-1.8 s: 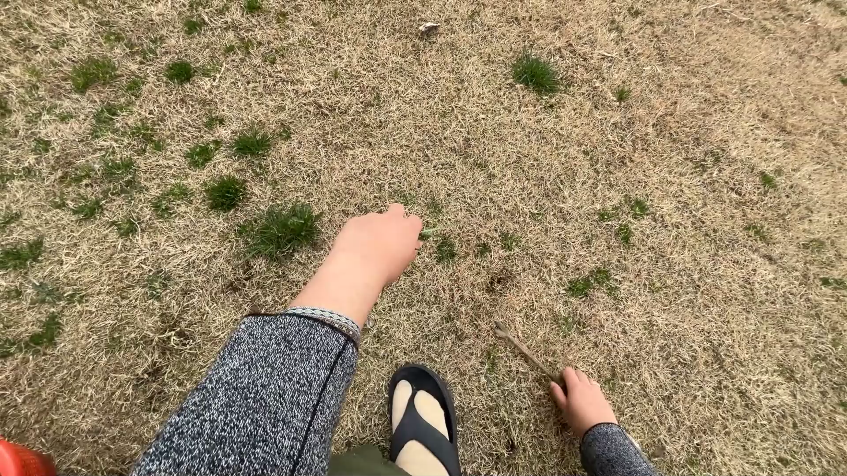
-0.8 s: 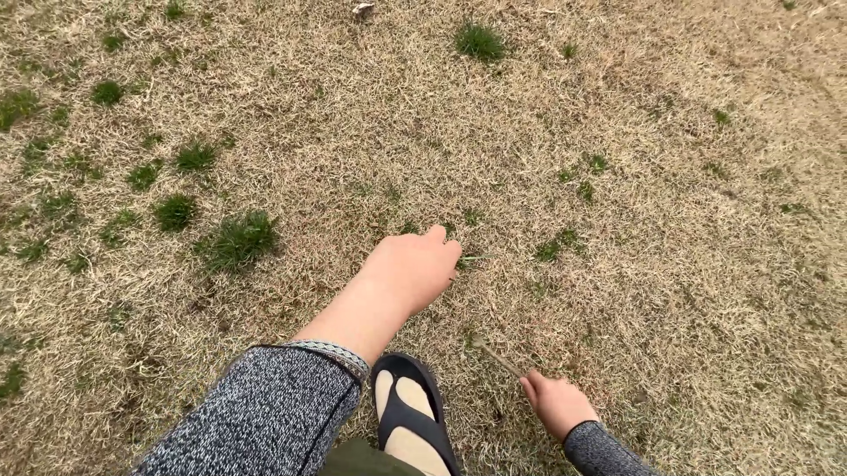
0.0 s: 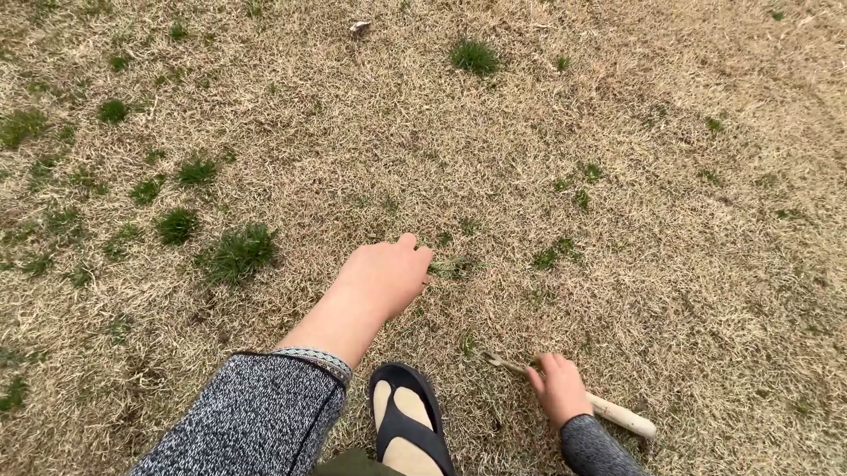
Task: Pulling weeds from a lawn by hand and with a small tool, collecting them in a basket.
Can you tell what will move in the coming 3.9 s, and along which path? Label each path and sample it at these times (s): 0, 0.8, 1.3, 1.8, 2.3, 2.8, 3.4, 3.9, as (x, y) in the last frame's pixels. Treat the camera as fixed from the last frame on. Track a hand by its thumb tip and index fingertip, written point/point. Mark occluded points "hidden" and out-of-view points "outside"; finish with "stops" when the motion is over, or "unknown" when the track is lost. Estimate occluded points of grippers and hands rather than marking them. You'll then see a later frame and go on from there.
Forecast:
bunch of pale green weeds: (443, 268) (422, 260) (418, 261) (410, 265) (410, 260) (410, 263) (413, 261) (410, 250)
tiny weed sprig: (467, 345) (467, 345) (474, 340) (498, 323) (478, 343) (495, 334) (481, 334) (421, 250)
left hand: (409, 281)/(416, 265) (394, 278)/(393, 269) (392, 278)/(390, 269) (385, 283)/(381, 273) (388, 280)/(384, 269) (388, 281)/(385, 271) (392, 283)/(386, 270) (410, 253)/(403, 249)
right hand: (526, 375)/(531, 365) (503, 329)/(504, 327) (479, 347)/(478, 344) (502, 325)/(499, 323) (475, 355)/(481, 348) (494, 334)/(492, 333) (478, 334)/(481, 331) (422, 255)/(425, 245)

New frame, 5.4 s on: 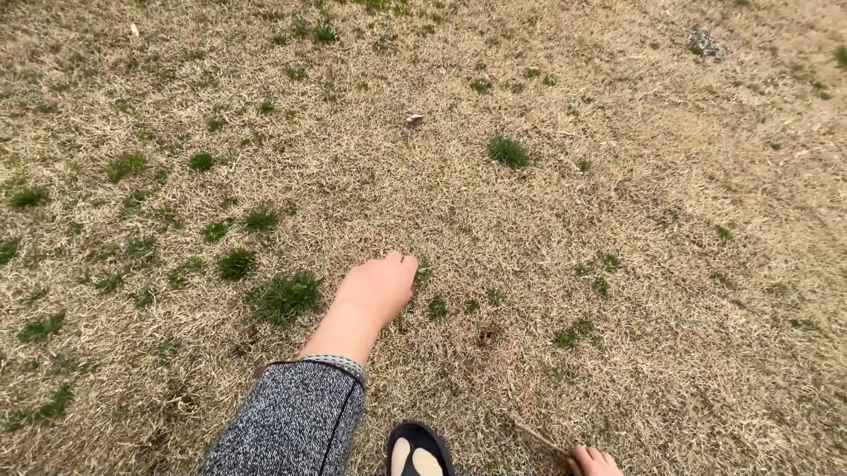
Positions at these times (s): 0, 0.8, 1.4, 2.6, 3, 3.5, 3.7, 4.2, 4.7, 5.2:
wooden-handled weeding fork: (577, 460) (505, 371) (494, 356) (489, 364) (505, 351) (484, 368) (505, 368) (465, 391) (470, 375) hidden
bunch of pale green weeds: (421, 275) (402, 276) (379, 274) (368, 288) (369, 289) (373, 289) (369, 288) (371, 289) (369, 289) (365, 293)
left hand: (404, 290)/(403, 278) (383, 294)/(381, 282) (371, 288)/(372, 280) (361, 303)/(358, 295) (360, 304)/(359, 294) (363, 304)/(361, 293) (359, 304)/(358, 294) (363, 301)/(362, 295) (358, 306)/(355, 299) (352, 307)/(353, 302)
right hand: (566, 455)/(568, 452) (484, 359)/(489, 365) (479, 348)/(481, 361) (474, 344)/(477, 362) (495, 352)/(497, 352) (469, 353)/(469, 362) (486, 364)/(492, 369) (460, 354)/(455, 370) (463, 357)/(466, 373) (435, 319)/(443, 298)

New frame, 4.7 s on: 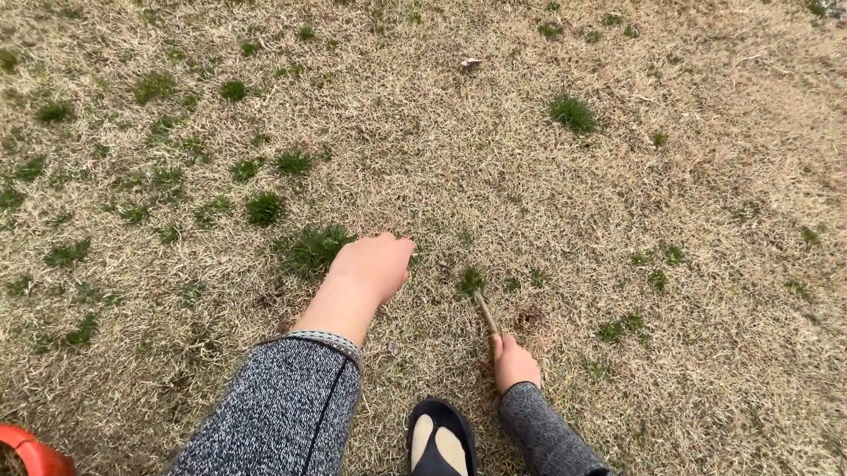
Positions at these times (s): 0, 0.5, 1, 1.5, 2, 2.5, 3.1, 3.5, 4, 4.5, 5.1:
wooden-handled weeding fork: (504, 357) hidden hidden hidden hidden hidden hidden hidden hidden hidden (546, 409)
bunch of pale green weeds: (414, 258) (406, 260) (392, 268) (390, 268) (386, 269) (381, 269) (277, 245) (2, 342) hidden hidden hidden
dark green weed tuft: (470, 280) (473, 279) (483, 275) (489, 276) (492, 281) (489, 283) (414, 262) (92, 298) hidden hidden hidden
left hand: (400, 275)/(396, 267) (392, 274)/(392, 268) (378, 280)/(378, 274) (377, 282)/(377, 274) (374, 282)/(374, 273) (370, 282)/(370, 273) (264, 260)/(266, 242) outside outside outside (270, 261)/(273, 261)
right hand: (497, 336)/(497, 352) (471, 291)/(482, 270) (497, 268)/(499, 264) (507, 277)/(508, 274) (486, 285)/(492, 277) (478, 286)/(481, 285) (406, 272)/(409, 266) (136, 303)/(148, 294) outside (10, 406)/(21, 403) (451, 222)/(444, 217)

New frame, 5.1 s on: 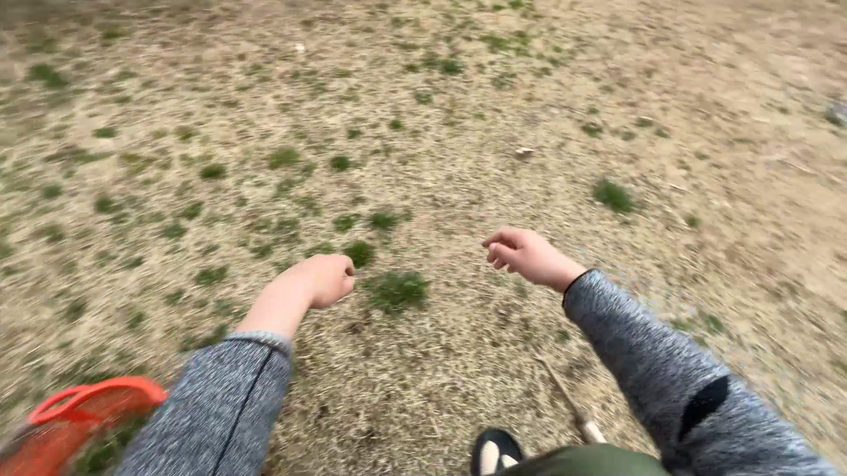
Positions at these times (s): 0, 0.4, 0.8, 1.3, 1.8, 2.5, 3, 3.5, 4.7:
wooden-handled weeding fork: (576, 410) (546, 394) (549, 397) (577, 365) (613, 335) (705, 327) (681, 347) (748, 413) (745, 398)
left hand: (351, 282)/(349, 284) (484, 264)/(477, 272) (551, 292)/(543, 297) (438, 298)/(427, 303) (455, 294)/(444, 298) (557, 268)/(556, 275) (585, 262)/(576, 265) (592, 272)/(583, 273) (622, 266)/(611, 269)
right hand: (491, 254)/(484, 252) (524, 395)/(536, 386) (535, 389)/(542, 391) (538, 360)/(543, 363) (573, 330)/(574, 330) (654, 324)/(660, 326) (637, 343)/(643, 347) (695, 388)/(705, 395) (722, 402)/(718, 387)

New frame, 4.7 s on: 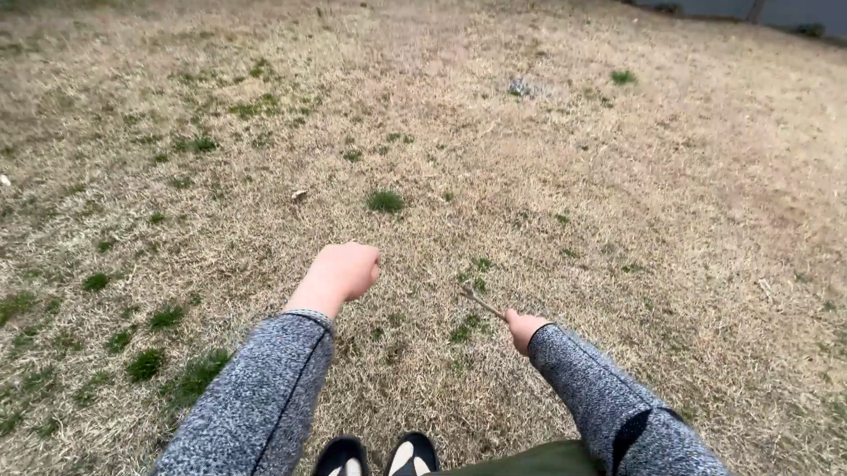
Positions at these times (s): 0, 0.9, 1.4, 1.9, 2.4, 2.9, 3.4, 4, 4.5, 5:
wooden-handled weeding fork: (520, 327) (433, 372) (409, 380) (418, 393) (438, 379) (439, 377) (435, 372) (436, 374) (437, 374) (408, 379)
left hand: (372, 272)/(371, 277) (373, 368)/(373, 359) (344, 384)/(345, 376) (355, 366)/(360, 365) (386, 351)/(381, 342) (373, 357)/(371, 360) (378, 347)/(376, 346) (380, 346)/(369, 345) (365, 347)/(367, 361) (368, 349)/(369, 362)
right hand: (514, 337)/(511, 327) (417, 371)/(413, 359) (403, 381)/(396, 368) (407, 381)/(403, 369) (431, 386)/(432, 365) (432, 378)/(431, 359) (429, 376)/(429, 356) (430, 378)/(429, 358) (430, 378)/(430, 358) (406, 381)/(401, 358)

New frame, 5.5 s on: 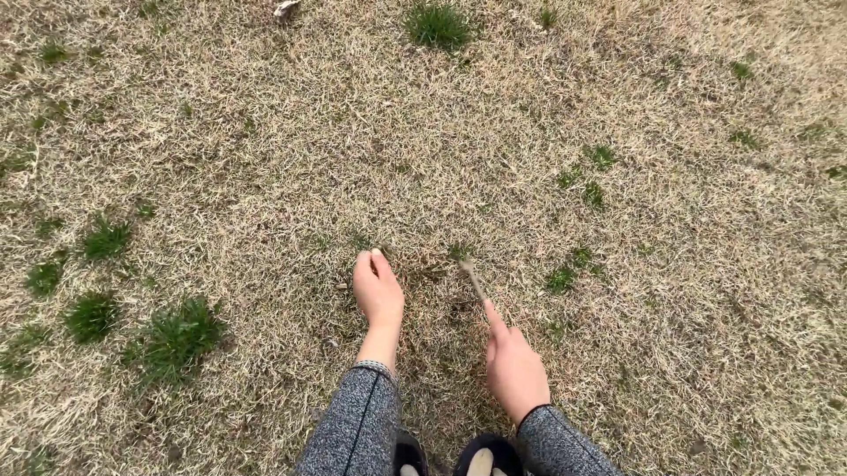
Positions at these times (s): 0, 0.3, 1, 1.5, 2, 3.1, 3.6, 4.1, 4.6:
wooden-handled weeding fork: (499, 335) (507, 333) (545, 296) (539, 301) (521, 339) (542, 325) (541, 321) (586, 349) (588, 355)
small leafy green weed: (458, 250) (458, 250) (458, 250) (458, 250) (453, 250) (448, 255) (417, 232) hidden hidden
left hand: (374, 254)/(387, 267) (401, 256)/(399, 265) (409, 280)/(405, 294) (407, 273)/(400, 287) (424, 274)/(420, 267) (445, 264)/(445, 279) (423, 238)/(417, 252) (453, 288)/(448, 295) (479, 321)/(474, 309)
right hand: (490, 342)/(490, 303) (500, 330)/(495, 299) (531, 300)/(508, 280) (522, 306)/(501, 285) (506, 317)/(491, 291) (534, 326)/(532, 290) (529, 318)/(523, 284) (573, 344)/(565, 309) (584, 354)/(571, 316)

